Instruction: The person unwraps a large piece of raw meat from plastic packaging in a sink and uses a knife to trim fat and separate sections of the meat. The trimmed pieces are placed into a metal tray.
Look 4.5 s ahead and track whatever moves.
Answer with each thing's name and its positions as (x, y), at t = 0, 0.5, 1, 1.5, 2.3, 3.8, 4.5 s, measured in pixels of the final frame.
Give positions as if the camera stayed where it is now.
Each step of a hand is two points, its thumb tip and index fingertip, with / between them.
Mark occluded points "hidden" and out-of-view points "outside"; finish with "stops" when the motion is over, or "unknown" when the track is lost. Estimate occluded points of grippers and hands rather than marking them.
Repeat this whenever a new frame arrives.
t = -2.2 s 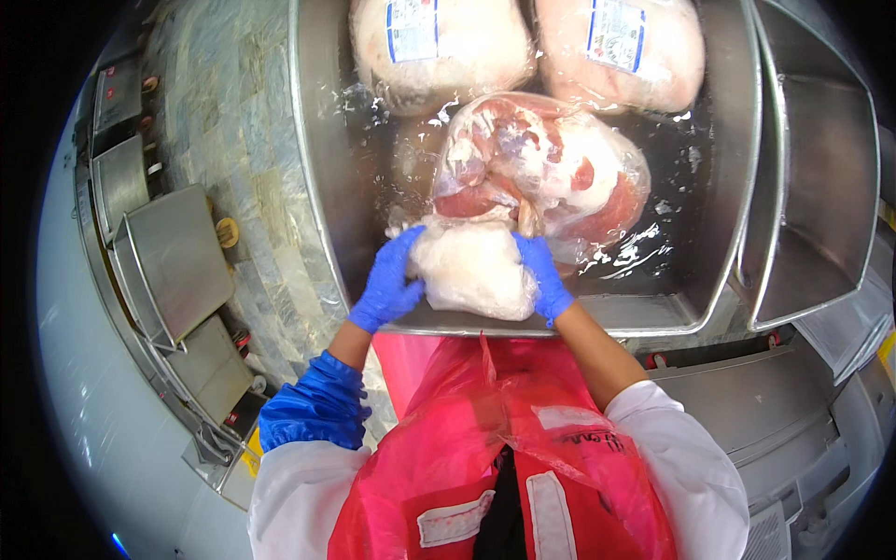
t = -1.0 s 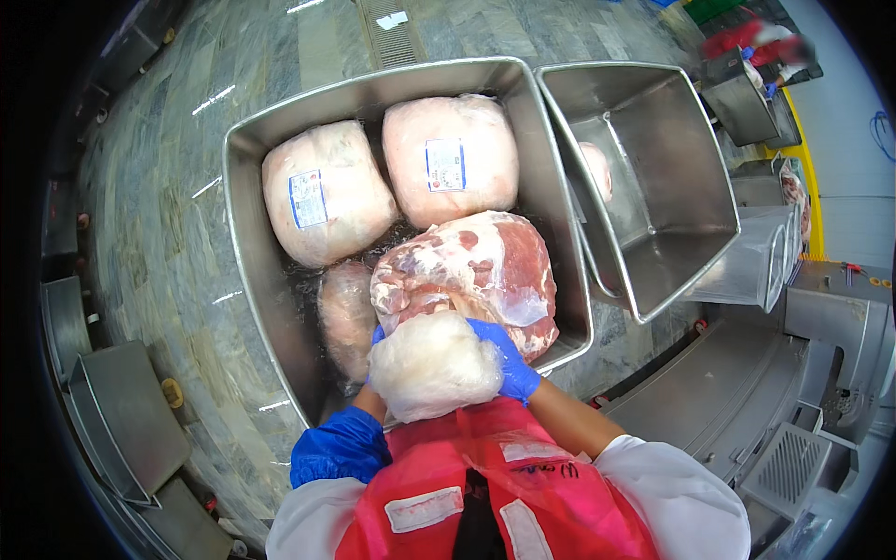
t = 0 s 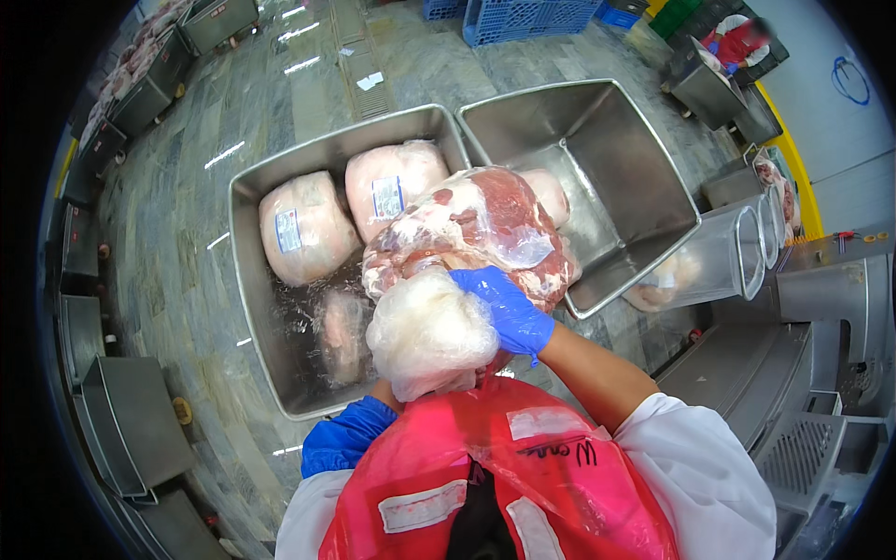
large piece of raw red meat: (473, 241) (531, 205) (528, 198) (530, 213) (521, 224) (523, 202) (523, 202)
crumpled clear plastic wrap: (431, 333) (471, 243) (497, 241) (490, 239) (482, 198) (458, 181) (475, 183)
black-handled butcher knife: hidden hidden hidden hidden hidden (693, 529) (595, 345)
right hand: (452, 301)/(441, 285) (489, 222)/(483, 203) (518, 218)/(514, 200) (520, 205)/(519, 198) (514, 214)/(517, 187) (683, 543)/(696, 535) (607, 401)/(607, 368)

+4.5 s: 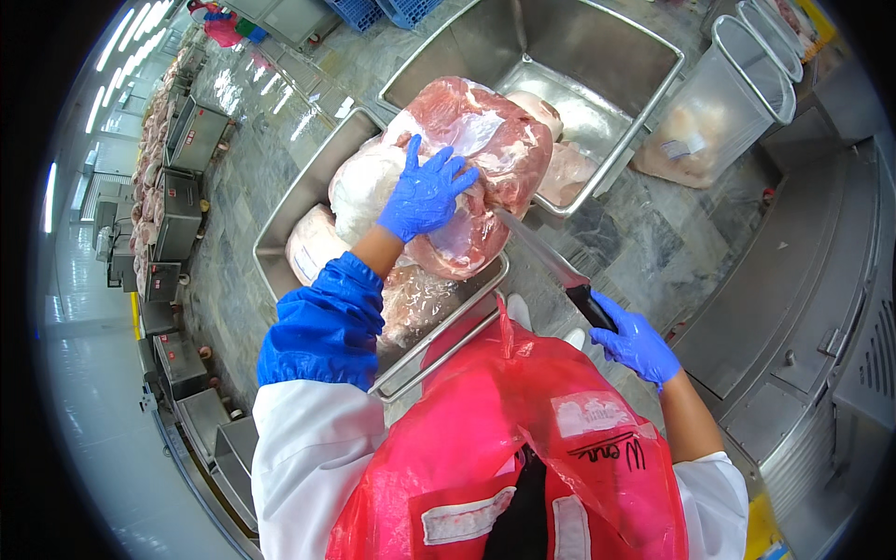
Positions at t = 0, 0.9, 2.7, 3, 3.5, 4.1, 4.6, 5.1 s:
large piece of raw red meat: (466, 168) (466, 168) (466, 168) (466, 168) (466, 168) (466, 168) (454, 162) (448, 157)
crumpled clear plastic wrap: (367, 189) (372, 178) (376, 177) (376, 175) (380, 173) (373, 177) (372, 183) (372, 163)
black-handled butcher knife: (563, 274) (550, 186) (527, 225) (509, 245) (520, 140) (510, 79) (431, 86) (437, 85)
left hand: (453, 195)/(472, 172) (418, 190)/(408, 151) (388, 193)/(361, 198) (386, 194)/(361, 195) (397, 194)/(364, 199) (443, 166)/(447, 156) (427, 147)/(430, 149) (420, 142)/(422, 125)
right hand: (595, 334)/(594, 294) (607, 220)/(584, 179) (571, 278)/(563, 246) (531, 290)/(532, 258) (585, 151)/(562, 134) (544, 132)/(537, 120) (454, 126)/(456, 110) (460, 127)/(462, 110)

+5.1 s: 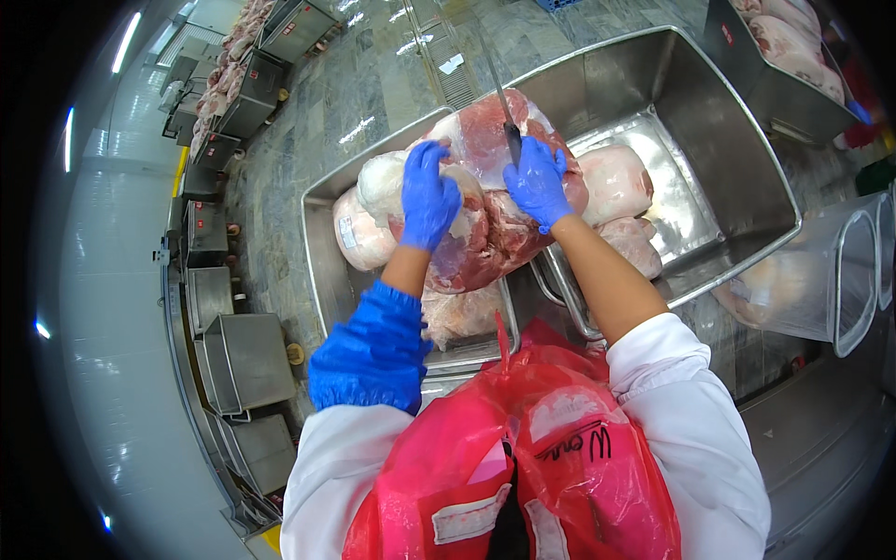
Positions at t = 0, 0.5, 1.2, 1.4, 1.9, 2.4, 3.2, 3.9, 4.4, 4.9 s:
crumpled clear plastic wrap: (392, 182) (384, 179) (385, 184) (387, 183) (392, 178) (401, 180) (403, 190) stops
black-handled butcher knife: (504, 106) (504, 105) (511, 101) (511, 107) (515, 101) (549, 288) (548, 289) (511, 284) (556, 302) (510, 307)
left hand: (451, 176)/(459, 157) (422, 199)/(437, 169) (430, 185)/(428, 169) (430, 180)/(424, 168) (418, 220)/(387, 207) (391, 176)/(363, 150) (405, 165)/(402, 148) (399, 169)/(392, 156) (395, 161)/(392, 157) (393, 162)/(384, 161)
right hand: (510, 165)/(521, 146) (509, 167)/(520, 147) (513, 167)/(525, 147) (512, 171)/(525, 149) (518, 170)/(531, 145) (579, 363)/(587, 331) (563, 352)/(568, 326) (513, 312)/(530, 294) (577, 366)/(582, 343) (519, 361)/(532, 347)

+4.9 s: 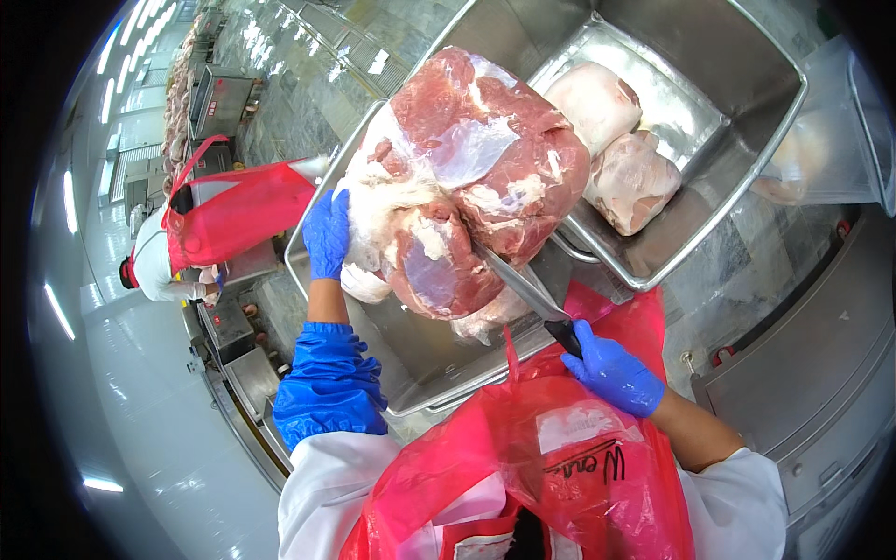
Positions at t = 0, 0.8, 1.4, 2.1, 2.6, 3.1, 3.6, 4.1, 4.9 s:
crumpled clear plastic wrap: (375, 210) (375, 214) (377, 213) (385, 214) (387, 211) (350, 240) (354, 227) (349, 231) (354, 193)
black-handled butcher knife: (538, 300) (558, 255) (539, 282) (514, 146) (541, 96) (424, 87) (424, 103) (422, 108) (431, 107)
left hand: (345, 192)/(338, 193) (342, 193)/(343, 199) (343, 195)/(343, 205) (346, 191)/(348, 199) (348, 192)/(349, 199) (416, 200)/(419, 177) (404, 173)/(404, 157) (374, 163)/(381, 162) (368, 202)/(344, 189)
right hand: (568, 358)/(579, 335) (626, 315)/(623, 279) (562, 352)/(560, 335) (620, 141)/(607, 120) (610, 195)/(597, 155) (443, 153)/(466, 135) (454, 156)/(471, 135) (462, 163)/(474, 137) (469, 164)/(479, 136)

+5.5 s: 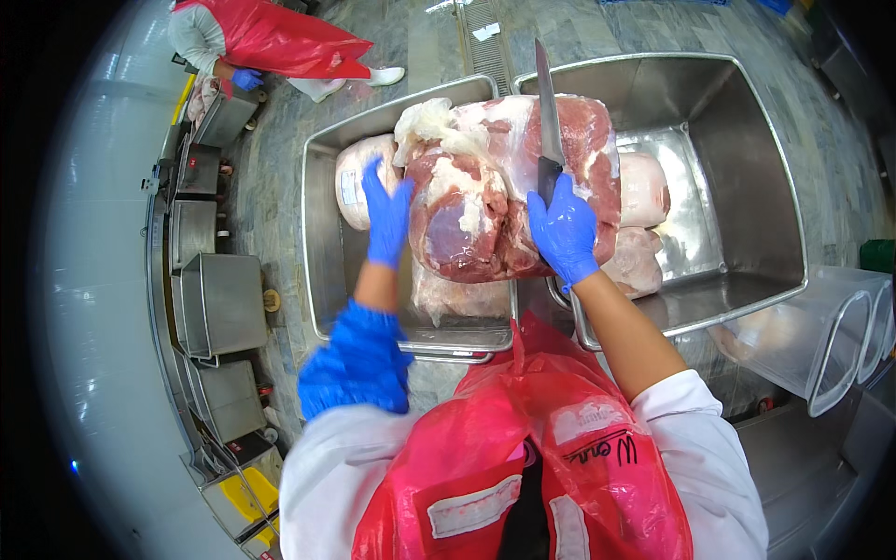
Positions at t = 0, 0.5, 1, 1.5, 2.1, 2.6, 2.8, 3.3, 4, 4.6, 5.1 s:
black-handled butcher knife: (550, 136) (608, 210) (597, 205) (595, 200) (557, 245) (584, 213) (568, 235) (554, 244) (554, 254) (575, 226) (549, 258)
left hand: (412, 182)/(387, 159) (441, 218)/(413, 197) (439, 203)/(409, 174) (437, 175)/(423, 147) (438, 177)/(424, 152) (437, 176)/(424, 152) (436, 180)/(423, 156) (437, 174)/(425, 151) (437, 181)/(424, 159) stops
right hand: (531, 197)/(558, 185) (650, 282)/(646, 249) (672, 273)/(650, 226) (666, 260)/(646, 221) (587, 318)/(592, 266) (633, 280)/(624, 243) (603, 302)/(601, 256) (579, 326)/(589, 276) (571, 319)/(582, 293) (625, 305)/(623, 280) (566, 321)/(579, 297)

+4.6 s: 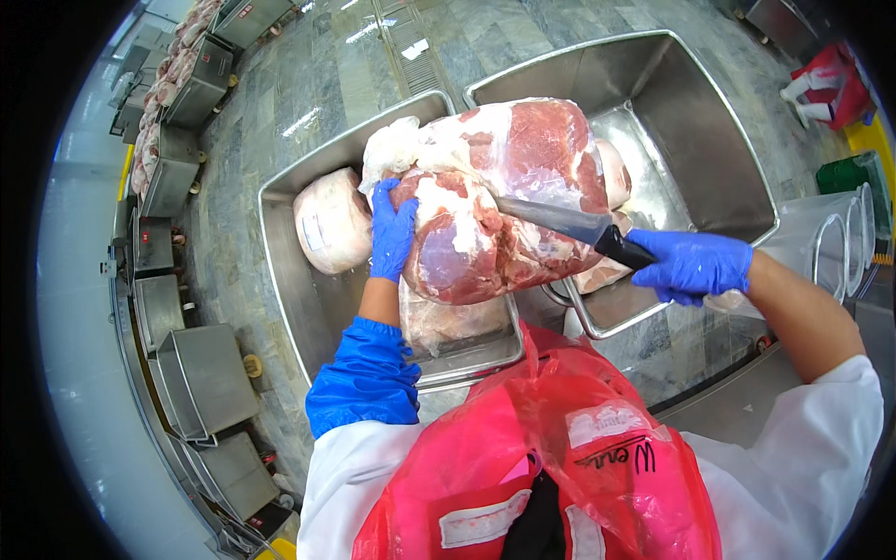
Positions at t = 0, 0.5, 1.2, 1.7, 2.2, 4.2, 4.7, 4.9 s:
black-handled butcher knife: (577, 225) (549, 261) (561, 245) (541, 253) (570, 219) (559, 225) (571, 215) (564, 199)
right hand: (642, 289)/(630, 266) (581, 318)/(586, 292) (601, 310)/(599, 293) (572, 318)/(581, 295) (625, 263)/(622, 234) (603, 272)/(610, 253) (641, 270)/(613, 230) (639, 235)/(610, 207)

